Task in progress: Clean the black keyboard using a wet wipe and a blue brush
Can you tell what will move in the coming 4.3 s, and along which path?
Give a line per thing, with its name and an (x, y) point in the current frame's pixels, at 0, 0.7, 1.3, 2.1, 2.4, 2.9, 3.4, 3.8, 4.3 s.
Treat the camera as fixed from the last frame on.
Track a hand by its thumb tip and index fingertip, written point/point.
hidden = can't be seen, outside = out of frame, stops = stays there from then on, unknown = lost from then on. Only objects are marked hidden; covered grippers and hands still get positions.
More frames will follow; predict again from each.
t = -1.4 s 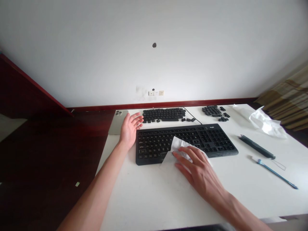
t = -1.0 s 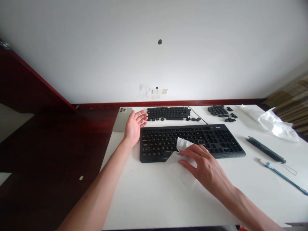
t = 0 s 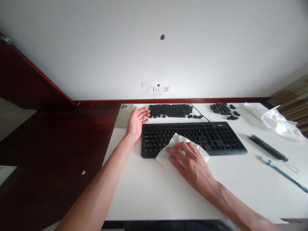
white wet wipe: (179, 154) (174, 153) (176, 150) (179, 159) (179, 159) (179, 159) (179, 159) (178, 162) (177, 161)
blue brush with white bristles: (284, 174) (284, 174) hidden hidden hidden (169, 134) (166, 143) (167, 142) (169, 143)
left hand: (137, 106)/(147, 108) (137, 106)/(147, 108) (138, 106)/(148, 108) (146, 109)/(151, 109) (156, 117)/(157, 113) (164, 128)/(153, 133) (161, 144)/(159, 141) (162, 142)/(164, 139) (161, 142)/(164, 139)
right hand: (173, 156)/(168, 150) (169, 165)/(170, 159) (171, 168)/(159, 155) unknown

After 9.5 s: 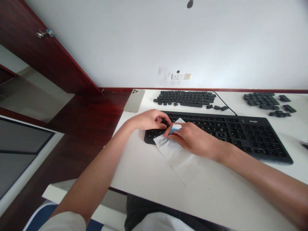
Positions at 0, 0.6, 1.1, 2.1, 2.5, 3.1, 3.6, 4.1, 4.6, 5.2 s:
blue brush with white bristles: (173, 130) (170, 136) (173, 128) (178, 124) (173, 127) (169, 127) (169, 127) (171, 128) (176, 124) (167, 129)
right hand: (170, 134)/(164, 138) (169, 136)/(165, 139) (170, 134)/(166, 138) (171, 132)/(173, 141) (171, 134)/(172, 142) (169, 136)/(167, 141) (168, 134)/(165, 139) (168, 135)/(165, 141) (171, 130)/(170, 138) (166, 135)/(166, 140)

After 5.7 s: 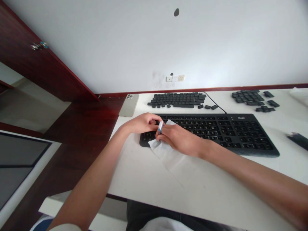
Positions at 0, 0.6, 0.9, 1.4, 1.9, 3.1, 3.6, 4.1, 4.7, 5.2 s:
white wet wipe: (175, 155) (175, 155) (175, 155) (174, 156) (175, 157) (183, 154) (182, 154) (179, 149) (180, 155) (174, 148)
blue brush with white bristles: (160, 130) (159, 132) (158, 132) (159, 132) (158, 133) (184, 138) (186, 149) (189, 131) (179, 144) (176, 133)
left hand: (159, 130)/(163, 128) (159, 130)/(163, 128) (159, 131)/(163, 128) (160, 130)/(163, 128) (158, 130)/(163, 128) (161, 127)/(164, 126) (148, 107)/(144, 118) (152, 106)/(144, 119) (152, 106)/(147, 119) (151, 105)/(147, 118)
right hand: (159, 138)/(159, 142) (159, 138)/(160, 142) (159, 138)/(160, 142) (159, 138)/(160, 143) (158, 138)/(160, 142) (181, 148)/(179, 151) (188, 157)/(186, 164) (182, 145)/(178, 143) (179, 142)/(169, 139) (167, 134)/(165, 136)

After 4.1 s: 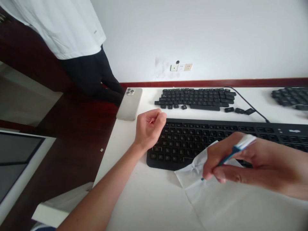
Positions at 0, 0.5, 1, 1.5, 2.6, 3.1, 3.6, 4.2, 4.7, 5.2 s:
white wet wipe: (212, 185) (211, 189) (203, 181) (191, 161) (187, 162) stops
blue brush with white bristles: (229, 156) (207, 170) (204, 156) (196, 160) (179, 144) (168, 145) (167, 145) (168, 150) (170, 149) (175, 157)
left hand: (167, 112)/(154, 129) (166, 112)/(157, 129) (165, 110)/(158, 128) (160, 109)/(159, 125) (160, 108)/(157, 125) (161, 109)/(157, 125) (161, 111)/(158, 125) (162, 113)/(159, 126) (163, 113)/(160, 126) (164, 114)/(160, 127)
right hand: (218, 180)/(206, 171) (204, 165)/(188, 158) (189, 155)/(184, 155) (186, 160)/(181, 158) (167, 158)/(171, 162) (162, 153)/(163, 156) (162, 152)/(163, 157) (161, 156)/(164, 155) (161, 156)/(165, 155) (162, 160)/(164, 161)

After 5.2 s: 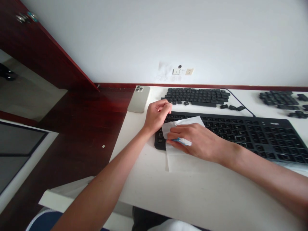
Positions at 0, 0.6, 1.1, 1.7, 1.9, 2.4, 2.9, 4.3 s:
blue brush with white bristles: (179, 141) (179, 126) (179, 126) (178, 128) (174, 130) (177, 130) (176, 130) (172, 127)
right hand: (169, 142)/(170, 145) (172, 136)/(172, 137) (171, 136)/(172, 139) (172, 136)/(171, 140) (170, 135)/(167, 139) (170, 136)/(166, 140) (169, 136)/(166, 141) (165, 134)/(167, 139)

